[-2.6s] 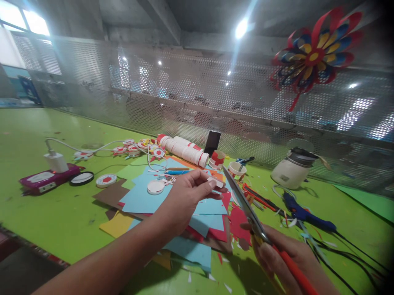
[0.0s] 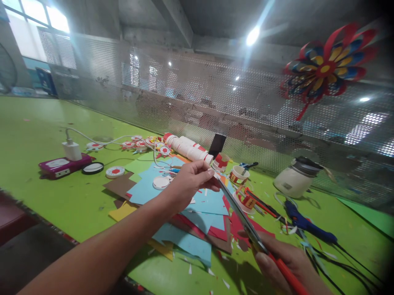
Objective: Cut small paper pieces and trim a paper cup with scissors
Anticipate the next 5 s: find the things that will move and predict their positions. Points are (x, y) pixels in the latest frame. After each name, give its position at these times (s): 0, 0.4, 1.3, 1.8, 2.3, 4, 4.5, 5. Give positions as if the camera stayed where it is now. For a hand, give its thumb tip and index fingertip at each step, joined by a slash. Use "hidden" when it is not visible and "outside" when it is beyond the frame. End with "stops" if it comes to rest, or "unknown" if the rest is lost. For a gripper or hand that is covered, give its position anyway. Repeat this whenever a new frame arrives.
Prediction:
right hand: (252, 253)/(240, 249) (250, 251)/(237, 238) (252, 254)/(242, 253) (252, 251)/(237, 237) (252, 246)/(237, 236) unknown

